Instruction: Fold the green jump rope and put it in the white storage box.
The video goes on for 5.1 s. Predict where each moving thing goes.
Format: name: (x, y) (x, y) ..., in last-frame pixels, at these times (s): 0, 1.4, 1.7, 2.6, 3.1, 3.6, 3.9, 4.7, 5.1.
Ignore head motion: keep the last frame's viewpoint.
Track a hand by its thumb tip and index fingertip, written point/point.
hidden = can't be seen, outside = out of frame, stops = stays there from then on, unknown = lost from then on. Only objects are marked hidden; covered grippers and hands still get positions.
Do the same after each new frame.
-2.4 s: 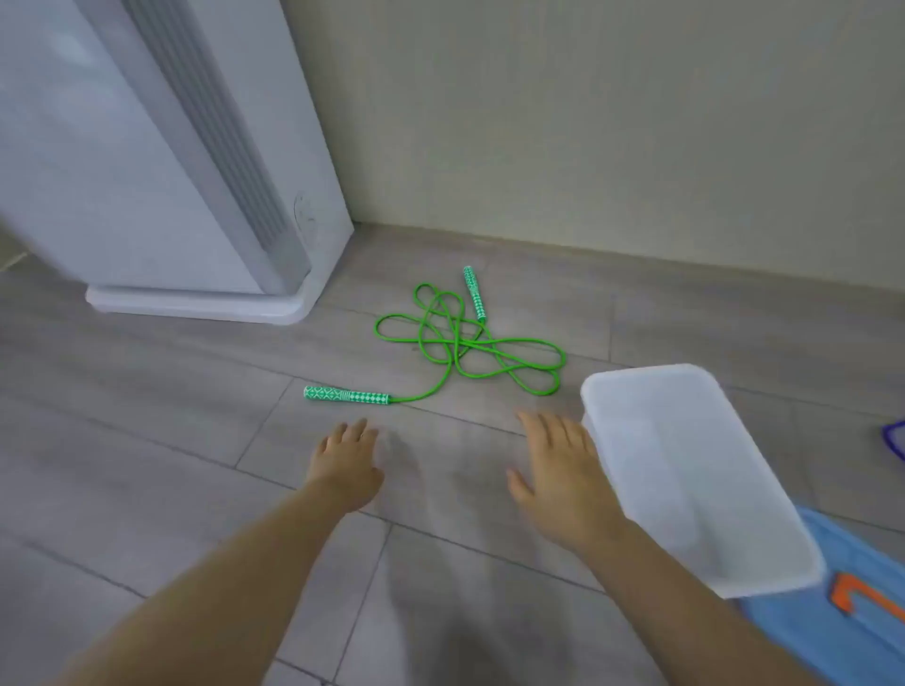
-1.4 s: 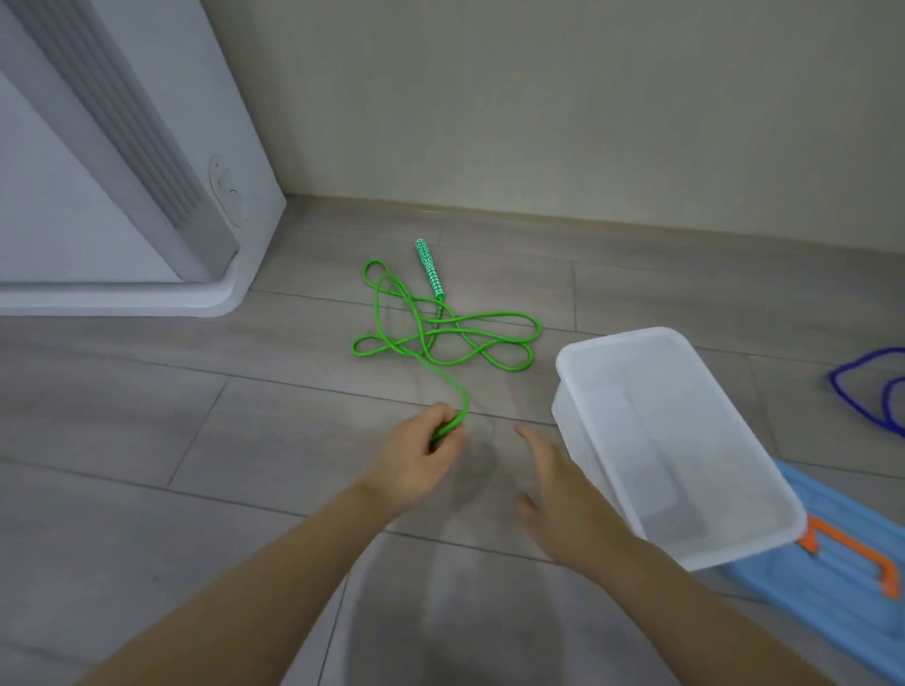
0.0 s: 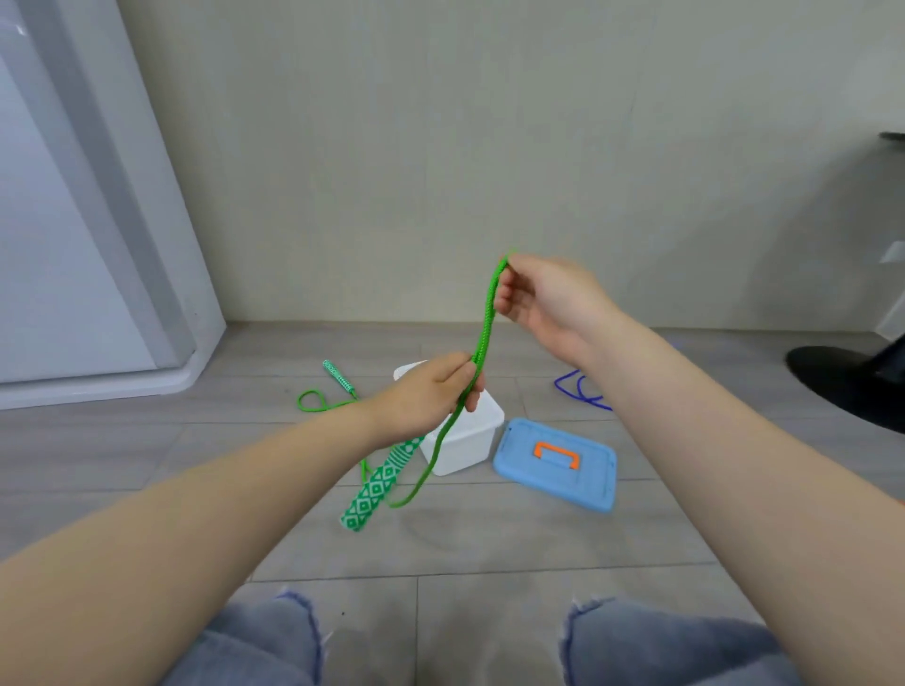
green jump rope with patterned handles: (445, 417) (435, 412) (444, 411) (434, 399) (448, 404) (443, 397) (418, 397) (423, 422) (443, 427)
left hand: (470, 362)/(478, 390) (439, 395)/(452, 389) (469, 407)/(446, 422) (423, 366)/(430, 382) (476, 401)/(478, 390) (458, 352)/(460, 367) (429, 345)/(427, 355) (417, 395)/(431, 386) (474, 399)/(460, 418)
right hand: (505, 257)/(500, 263) (490, 351)/(480, 364) (515, 330)/(499, 343) (500, 359)/(481, 366) (468, 374)/(473, 383) (477, 453)/(443, 430) (494, 460)/(491, 462) (483, 356)/(474, 375) (493, 341)/(482, 356)

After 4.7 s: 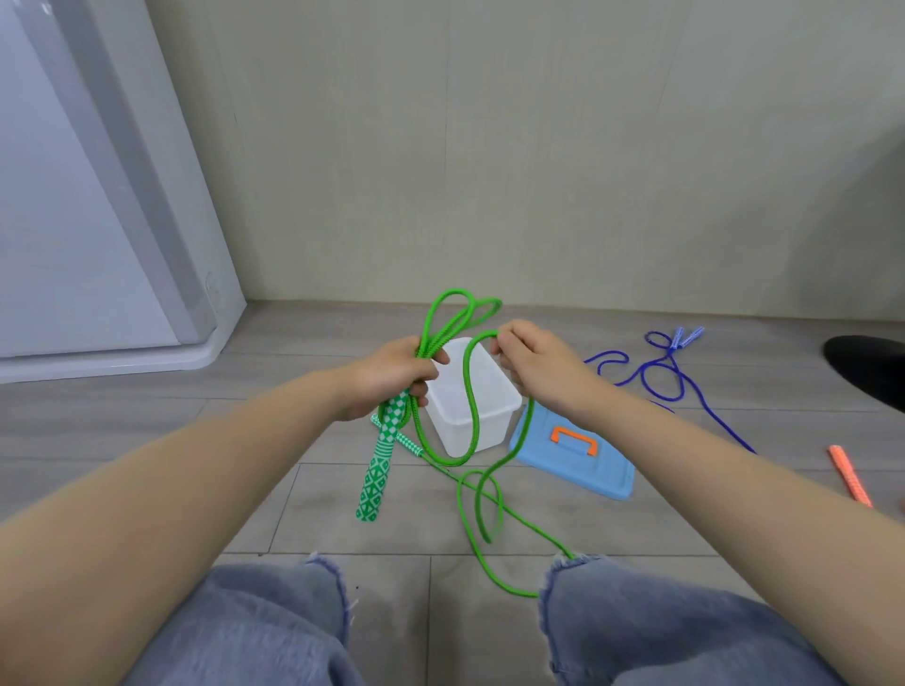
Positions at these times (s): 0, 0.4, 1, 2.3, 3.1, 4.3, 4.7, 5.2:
green jump rope with patterned handles: (438, 403) (459, 408) (410, 385) (417, 387) (425, 399) (399, 367) (412, 375) (420, 380)
left hand: (433, 375)/(447, 366) (492, 380)/(476, 399) (376, 367)/(373, 383) (429, 338)/(429, 345) (452, 362)/(445, 381) (416, 325)/(409, 344) (449, 337)/(425, 351) (438, 330)/(436, 351)
right hand: (502, 336)/(492, 355) (513, 320)/(501, 335) (573, 371)/(597, 393) (477, 403)/(488, 436) (498, 355)/(497, 380) (493, 351)/(477, 367) (465, 380)/(458, 379) (446, 402)/(451, 414)

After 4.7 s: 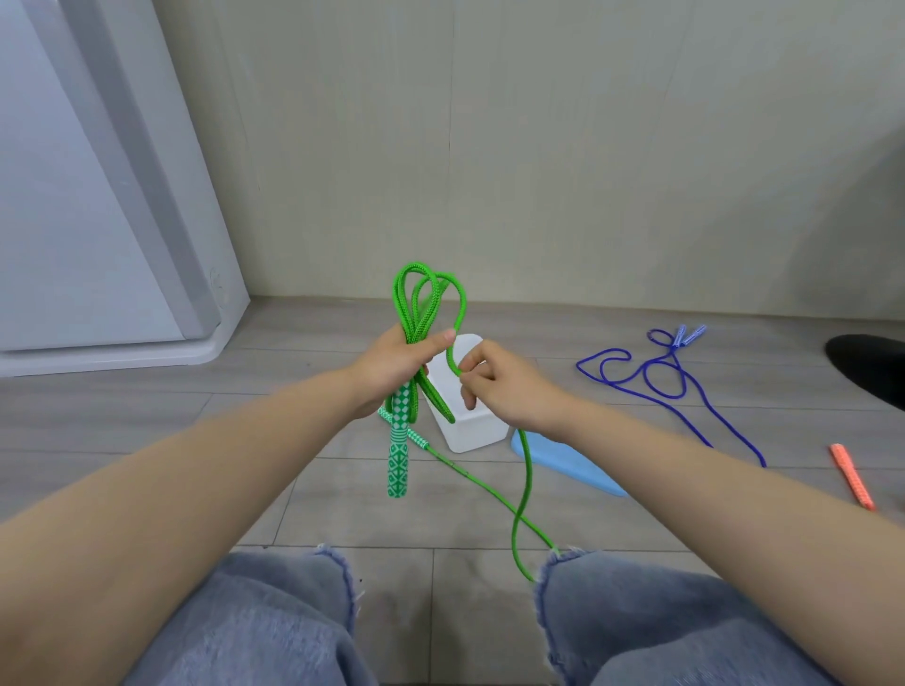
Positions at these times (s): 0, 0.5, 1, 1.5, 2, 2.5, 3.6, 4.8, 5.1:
green jump rope with patterned handles: (419, 368) (426, 373) (399, 376) (432, 388) (418, 394) (392, 373) (375, 354) (431, 387) (430, 394)
left hand: (455, 331)/(431, 345) (443, 324)/(442, 345) (425, 332)/(413, 351) (473, 371)/(460, 375) (425, 394)/(431, 402) (423, 338)/(405, 363) (389, 313)/(395, 326) (465, 363)/(471, 376) (465, 380)/(467, 395)
right hand: (471, 374)/(464, 373) (452, 394)/(457, 407) (522, 389)/(530, 406) (474, 360)/(470, 374) (501, 396)/(503, 402) (488, 365)/(481, 385) (504, 414)/(506, 437) (487, 381)/(480, 390) (471, 402)/(479, 380)

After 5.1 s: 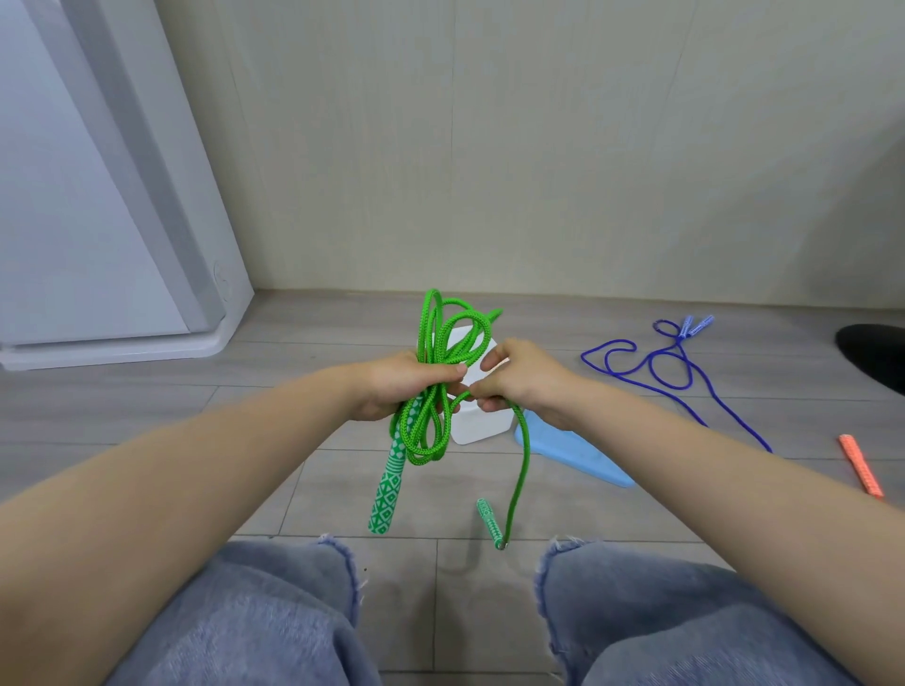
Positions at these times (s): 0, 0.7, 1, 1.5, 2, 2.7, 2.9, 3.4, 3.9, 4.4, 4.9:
green jump rope with patterned handles: (431, 385) (426, 388) (425, 379) (402, 366) (431, 367) (418, 335) (458, 370) (451, 385) (479, 426) (461, 413) (493, 433)
left hand: (467, 370)/(468, 386) (457, 387)/(447, 399) (460, 383)/(442, 383) (432, 336)/(418, 358) (469, 339)/(466, 354) (451, 293)/(423, 313) (496, 379)/(469, 391) (484, 390)/(464, 395) (459, 427)/(458, 421) (456, 419)/(450, 417) (479, 440)/(470, 434)
right hand: (472, 392)/(481, 371) (511, 387)/(501, 406) (498, 386)/(496, 405) (506, 342)/(492, 359) (465, 357)/(453, 382) (498, 430)/(499, 447) (502, 442)/(509, 462) (512, 408)/(522, 434) (526, 384)/(565, 393) (438, 348)/(438, 369) (469, 481)/(479, 490)

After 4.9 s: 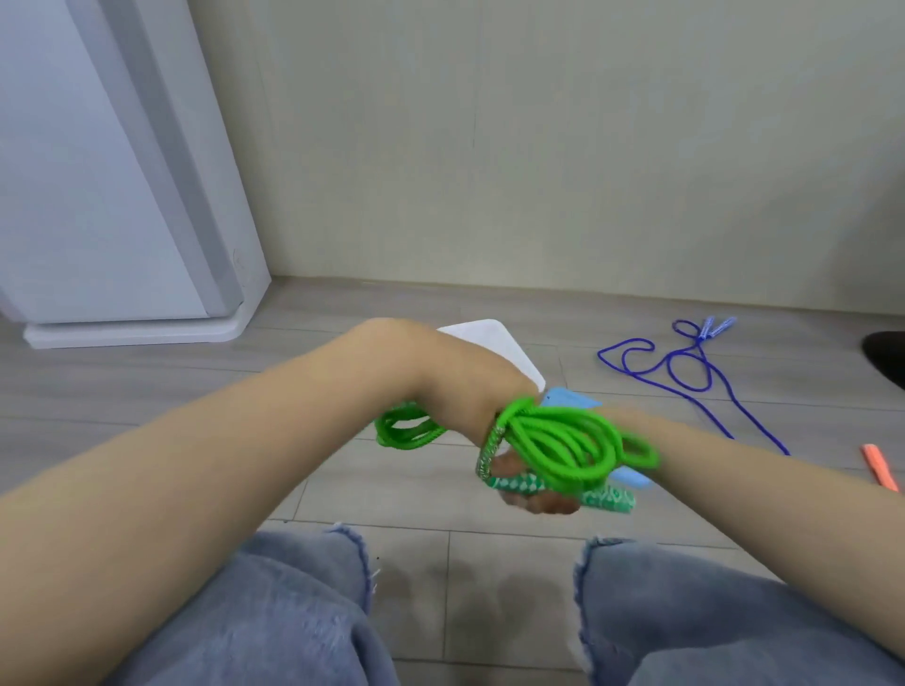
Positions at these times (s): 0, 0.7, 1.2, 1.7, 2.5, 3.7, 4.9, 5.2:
green jump rope with patterned handles: (520, 431) (478, 389) (466, 358) (481, 345) (489, 346) (510, 348) stops
left hand: (507, 438)/(499, 432) (453, 398)/(456, 389) (476, 377)/(491, 356) (471, 368)/(503, 331) (472, 365)/(506, 327) (509, 385)/(512, 381) (489, 379)/(491, 379) (483, 374)/(484, 365)
right hand: (495, 478)/(501, 487) (521, 386)/(500, 367) (473, 410)/(476, 383) (493, 419)/(467, 413) (467, 406)/(454, 400) (503, 407)/(495, 398) (529, 396)/(535, 399) (510, 395)/(509, 392)

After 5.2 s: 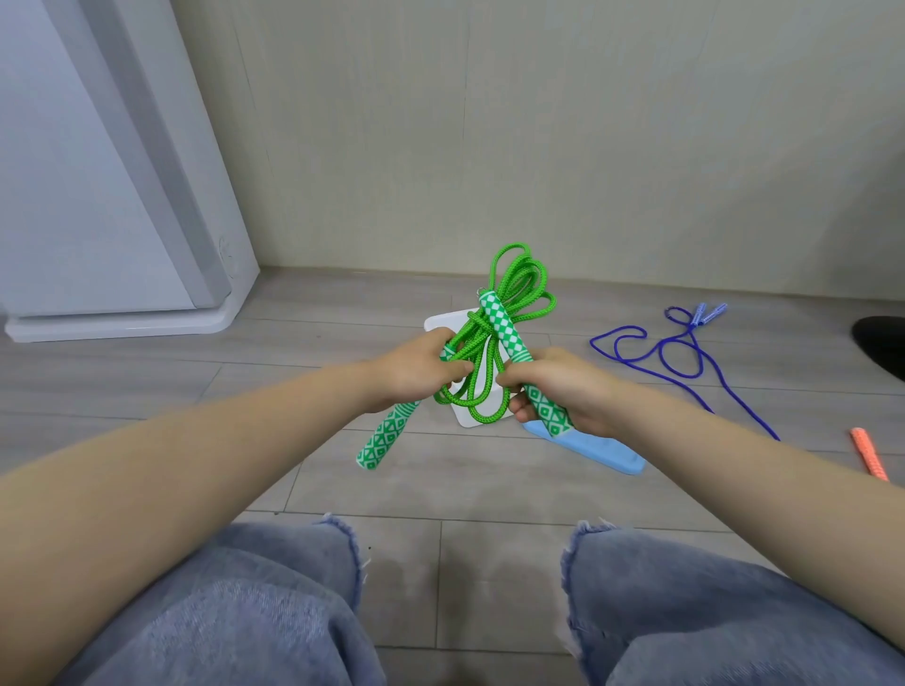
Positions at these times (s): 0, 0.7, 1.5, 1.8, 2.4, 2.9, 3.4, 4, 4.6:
green jump rope with patterned handles: (491, 337) (491, 337) (474, 308) (471, 306) (475, 327) (509, 329) (520, 306) (500, 277) (555, 311)
left hand: (470, 361)/(471, 352) (501, 389)/(493, 381) (489, 342)/(498, 339) (485, 344)/(502, 333) (499, 352)/(506, 359) (496, 356)/(488, 365) (510, 312)/(513, 311) (486, 266)/(481, 271) (545, 323)/(535, 332)
right hand: (497, 382)/(495, 379) (494, 373)/(481, 376) (478, 339)/(479, 354) (476, 330)/(480, 358) (488, 341)/(478, 357) (536, 303)/(508, 312) (559, 330)/(565, 312) (532, 361)/(515, 357) (504, 342)/(491, 329)

